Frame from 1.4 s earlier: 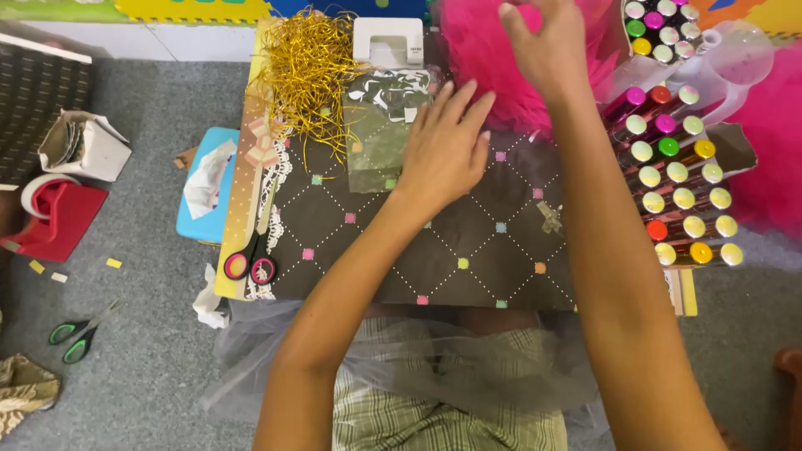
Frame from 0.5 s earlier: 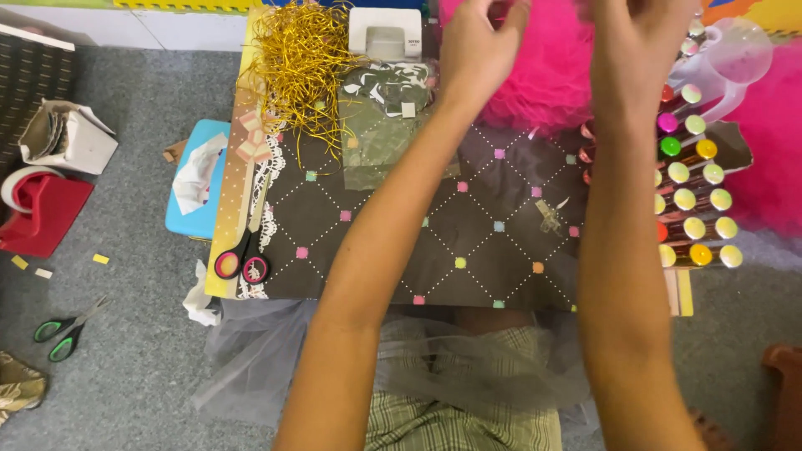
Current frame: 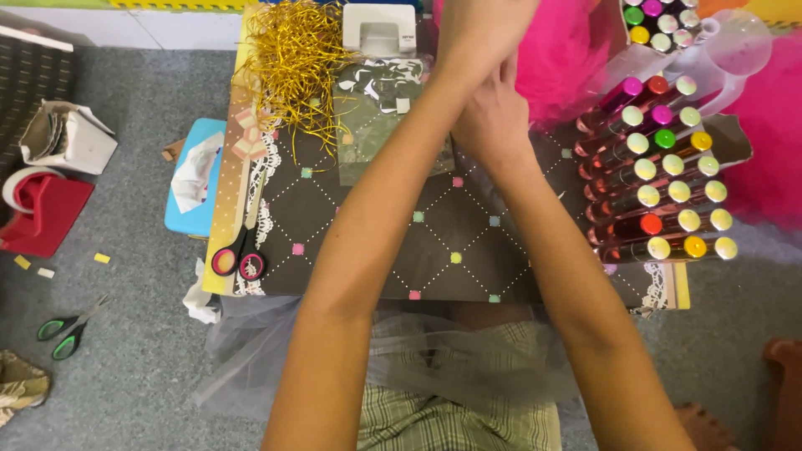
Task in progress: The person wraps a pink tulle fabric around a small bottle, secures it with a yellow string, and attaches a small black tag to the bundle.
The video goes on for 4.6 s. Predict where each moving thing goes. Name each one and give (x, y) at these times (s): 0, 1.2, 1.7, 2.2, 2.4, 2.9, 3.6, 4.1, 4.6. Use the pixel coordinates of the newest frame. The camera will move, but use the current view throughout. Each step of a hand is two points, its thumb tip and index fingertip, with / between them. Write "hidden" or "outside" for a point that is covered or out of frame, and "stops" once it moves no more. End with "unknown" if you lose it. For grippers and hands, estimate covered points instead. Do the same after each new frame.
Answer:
pink tulle piece: (508, 56) (472, 233) (466, 229) (483, 224) (476, 201) (463, 223) (483, 216) (469, 251) (480, 219)
clear plastic bag of black tags: (388, 120) (389, 121) (361, 126) (364, 132) stops
left hand: outside/(529, 4) (412, 161)/(420, 141) (390, 179)/(382, 155) (456, 218)/(462, 204) (478, 239)/(477, 224) (453, 296)/(442, 220) (445, 199)/(444, 152) (429, 236)/(435, 234) (409, 201)/(434, 208)
right hand: (447, 98)/(455, 46) (513, 211)/(509, 187) (512, 208)/(511, 185) (517, 202)/(546, 167) (506, 212)/(502, 205) (463, 238)/(483, 184) (505, 204)/(540, 158) (514, 223)/(521, 216) (562, 203)/(560, 195)

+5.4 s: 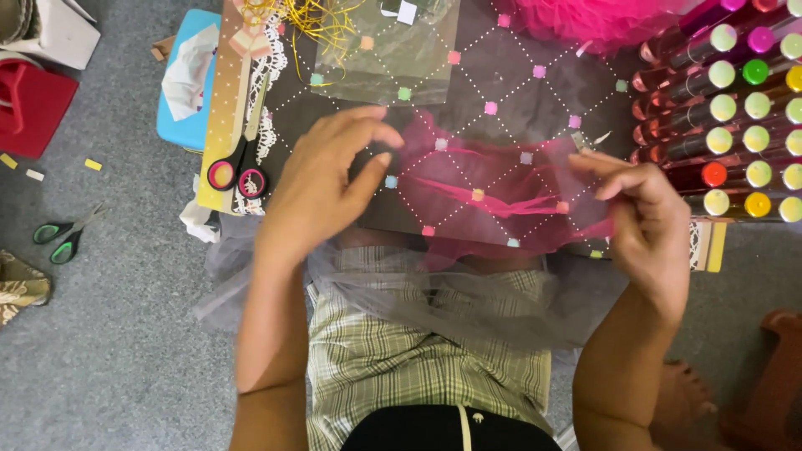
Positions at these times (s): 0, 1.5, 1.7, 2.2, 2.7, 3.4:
pink tulle piece: (495, 194) (506, 174) (505, 171) (510, 156) (509, 151) (515, 162)
left hand: (384, 160)/(398, 152) (456, 174)/(481, 162) (453, 152)/(462, 117) (457, 160)/(447, 85) (447, 160)/(444, 73) (492, 134)/(513, 103)
right hand: (621, 209)/(600, 201) (584, 129)/(581, 121) (570, 124)/(586, 107) (587, 118)/(623, 84) (485, 210)/(485, 199) (484, 222)/(483, 208)

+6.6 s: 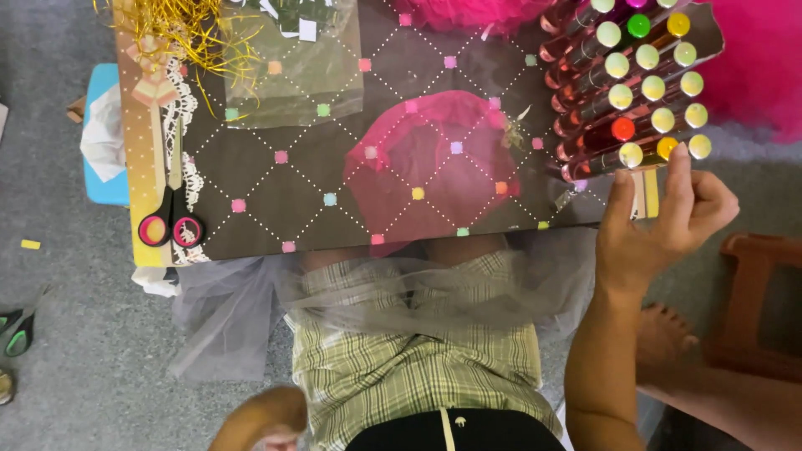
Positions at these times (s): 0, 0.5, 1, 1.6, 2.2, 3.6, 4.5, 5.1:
small bottle with pale gold cap: (601, 163) (603, 181) (521, 173) (445, 136) (472, 138) (437, 141) stops
left hand: (295, 423)/(300, 417) (381, 333)/(391, 306) (410, 208)/(415, 194) (436, 192)/(413, 141) (441, 191)/(424, 147) (440, 167)/(433, 130) (409, 167)/(408, 133) (380, 133)/(377, 130)
right hand: (625, 169)/(680, 149) (593, 184)/(634, 176) (530, 170)/(576, 148) (456, 134)/(472, 97) (448, 140)/(493, 95) (495, 223)/(500, 184) (484, 129)/(486, 117) (484, 121)/(482, 117)

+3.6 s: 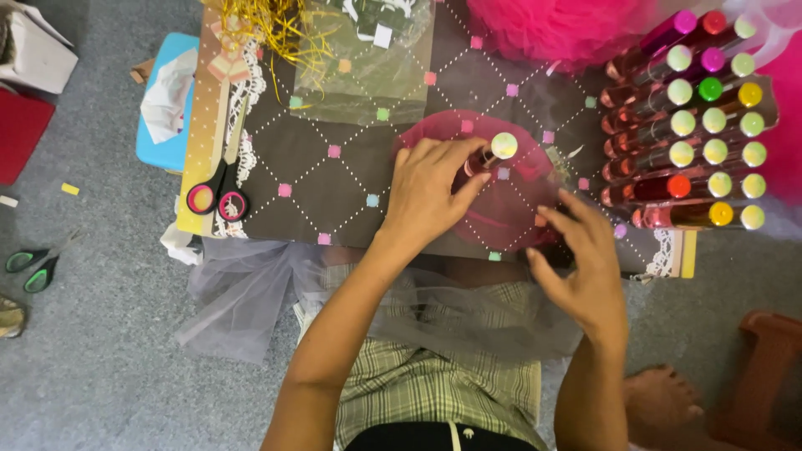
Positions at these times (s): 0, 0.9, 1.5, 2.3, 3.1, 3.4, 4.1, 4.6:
pink tulle piece: (482, 179) (482, 179) (483, 189) (487, 181) (482, 186) (494, 179) (485, 163) (503, 143)
small bottle with pale gold cap: (487, 157) (489, 155) (489, 155) (489, 155) (489, 155) (489, 155) (489, 155) (502, 146)
left hand: (483, 182)/(484, 146) (456, 177)/(463, 144) (433, 140)/(430, 136) (438, 97)/(444, 96) (452, 95)/(460, 103) (479, 106)/(491, 103) (501, 105)/(528, 106) (511, 126)/(532, 111)
right hand: (528, 247)/(542, 209) (533, 154)/(538, 142) (534, 146)/(533, 142) (561, 123)/(578, 99) (536, 262)/(542, 244) (575, 214)/(572, 211) (520, 113)/(531, 100) (563, 92)/(574, 80)

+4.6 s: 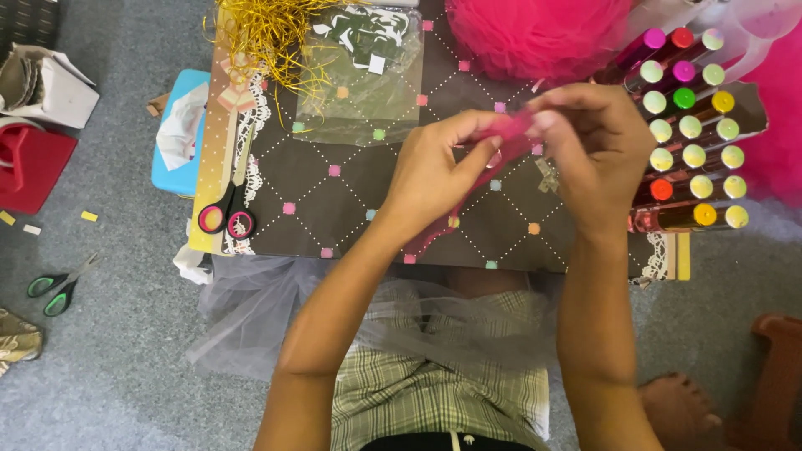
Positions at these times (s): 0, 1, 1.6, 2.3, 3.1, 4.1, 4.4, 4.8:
pink tulle piece: (489, 157) (505, 155) (502, 160) (476, 166) (507, 168) (495, 152) (502, 155) (506, 160)
small bottle with pale gold cap: (490, 159) (490, 164) (486, 177) (474, 172) hidden (484, 171) stops
left hand: (496, 141)/(515, 126) (495, 141)/(514, 139) (494, 140)/(515, 133) (434, 198)/(416, 142) (489, 169)/(506, 155) (490, 175)/(486, 114) (496, 172)/(502, 125) (499, 158)/(506, 149)
right hand: (541, 108)/(550, 97) (481, 175)/(485, 152) (479, 168)/(487, 142) (462, 166)/(480, 145) (477, 161)/(489, 146) (469, 155)/(480, 141) (484, 143)/(490, 123) (520, 126)/(521, 104)

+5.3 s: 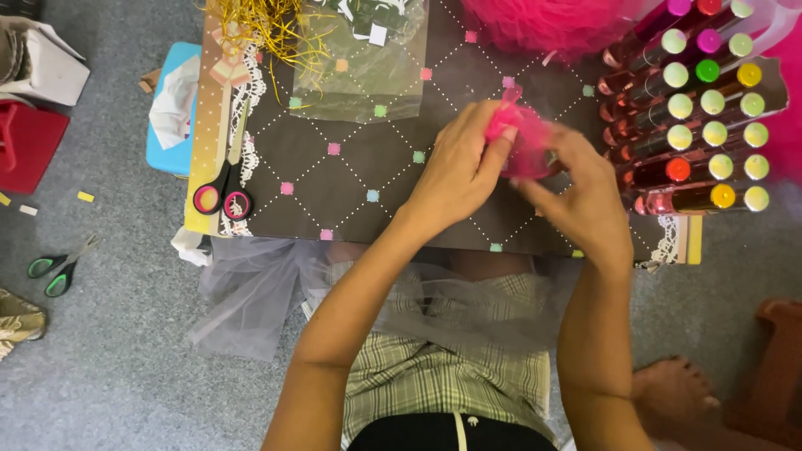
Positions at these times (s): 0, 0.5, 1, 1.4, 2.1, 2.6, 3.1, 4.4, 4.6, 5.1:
pink tulle piece: (521, 138) (526, 144) (527, 144) (520, 136) (513, 129) (517, 132) (520, 129) (525, 139) (520, 130) (482, 105)
small bottle with pale gold cap: (497, 144) (494, 144) (494, 146) (496, 147) (499, 146) (499, 146) (505, 149) (507, 157) (505, 149) (472, 129)
left hand: (509, 130)/(515, 116) (511, 134)/(513, 119) (513, 132)/(514, 115) (516, 133)/(520, 113) (513, 140)/(526, 114) (518, 134)/(525, 116) (523, 166)/(530, 132) (519, 152)/(535, 136) (519, 146)/(535, 129) (489, 111)/(506, 113)
right hand: (523, 180)/(534, 151) (621, 164)/(648, 161) (529, 187)/(548, 154) (514, 143)/(522, 146) (522, 120)/(518, 111) (510, 174)/(534, 150) (523, 145)/(534, 141) (514, 138)/(518, 126) (512, 123)/(517, 111) (293, 119)/(296, 106)

